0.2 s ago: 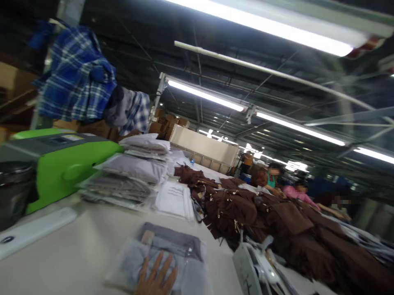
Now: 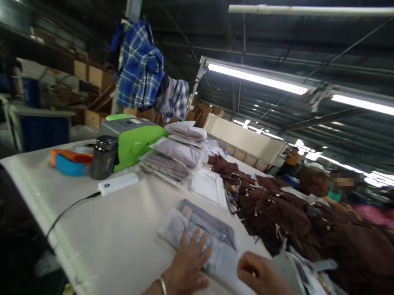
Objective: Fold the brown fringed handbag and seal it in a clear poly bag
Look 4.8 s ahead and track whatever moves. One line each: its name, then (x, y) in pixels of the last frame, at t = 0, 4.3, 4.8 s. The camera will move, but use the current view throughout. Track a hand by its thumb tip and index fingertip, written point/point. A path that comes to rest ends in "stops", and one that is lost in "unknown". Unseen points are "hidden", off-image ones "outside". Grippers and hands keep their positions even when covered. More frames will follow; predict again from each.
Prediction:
handbag sealed in clear poly bag: (203, 242) (177, 142) (177, 142)

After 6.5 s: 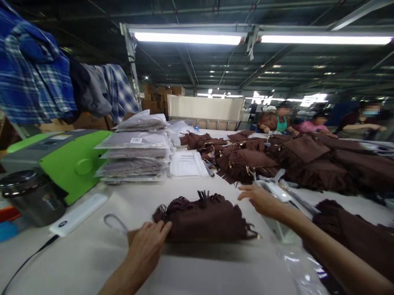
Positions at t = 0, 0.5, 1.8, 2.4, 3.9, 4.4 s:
brown fringed handbag: (203, 221) (207, 233) (192, 207) (194, 221) (207, 235) (208, 228)
left hand: (154, 237)/(170, 222) (156, 260)/(177, 239) (163, 193)/(167, 195) (162, 229)/(165, 229) (143, 236)/(148, 232) (168, 195)/(169, 193)
right hand: (245, 198)/(238, 200) (188, 238)/(184, 212) (229, 210)/(215, 197) (239, 229)/(218, 222) (173, 246)/(168, 228) (174, 245)/(167, 227)

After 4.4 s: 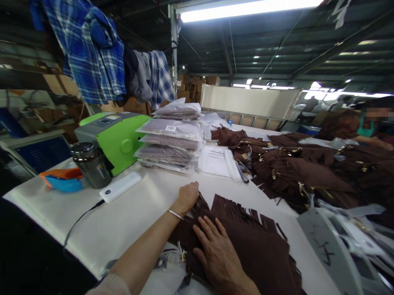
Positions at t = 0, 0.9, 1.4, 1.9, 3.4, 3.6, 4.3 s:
brown fringed handbag: (240, 246) (231, 236) (231, 238) (230, 241) (240, 243) stops
left hand: (196, 190)/(196, 187) (190, 191)/(188, 191) (185, 193)/(185, 194) (178, 189)/(178, 193) (162, 234)/(165, 232) (164, 227)/(168, 221) (159, 233)/(164, 228)
right hand: (198, 249)/(193, 226) (195, 191)/(192, 190) (195, 189)/(192, 188) (195, 187)/(192, 185) (175, 213)/(174, 216) (172, 222)/(171, 222) (172, 219)/(169, 218)

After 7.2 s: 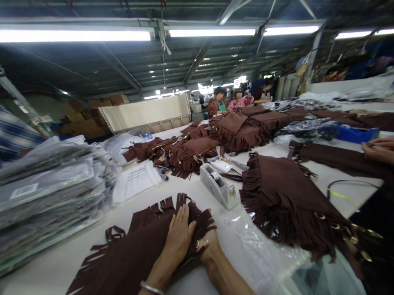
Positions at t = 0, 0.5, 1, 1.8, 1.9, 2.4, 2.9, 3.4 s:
brown fringed handbag: (145, 250) (140, 253) (141, 253) (134, 261) stops
left hand: (191, 223)/(189, 208) (198, 234)/(194, 213) (205, 236)/(198, 213) (208, 237)/(197, 213) stops
right hand: (201, 207)/(185, 208) (197, 206)/(193, 211) (212, 210)/(212, 205) (217, 218)/(212, 216) (215, 216)/(211, 215) (208, 211)/(207, 211) (215, 211)/(212, 211) (206, 207)/(205, 207)

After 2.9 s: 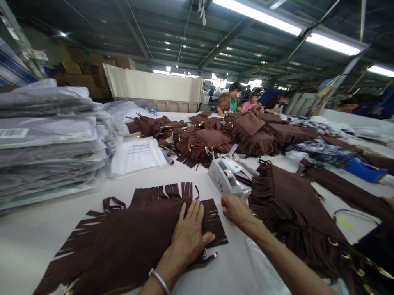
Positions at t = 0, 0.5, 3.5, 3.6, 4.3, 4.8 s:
brown fringed handbag: (134, 242) (134, 241) (127, 243) (128, 243) (116, 253) (130, 243)
left hand: (215, 234)/(204, 205) (215, 234)/(204, 205) (165, 210)/(168, 196) (157, 209)/(163, 195) (175, 234)/(177, 229) (186, 246)/(187, 252)
right hand: (223, 208)/(219, 207) (214, 202)/(211, 201) unknown

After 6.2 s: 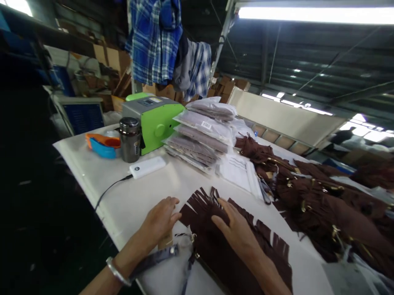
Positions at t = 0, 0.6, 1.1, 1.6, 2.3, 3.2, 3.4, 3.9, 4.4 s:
brown fringed handbag: (231, 242) (232, 237) (234, 237) (240, 234) (263, 259) (264, 284) (263, 283) (260, 278) (262, 279)
left hand: (176, 212)/(179, 206) (185, 216)/(187, 217) (178, 227)/(179, 232) (186, 197)/(190, 202) (253, 250)/(245, 222) (233, 224)/(234, 229) (228, 257)/(233, 259) (222, 229)/(229, 233) (226, 230)/(226, 230)
right hand: (216, 219)/(219, 200) (187, 223)/(188, 213) (189, 230)/(188, 212) (200, 218)/(200, 220) unknown

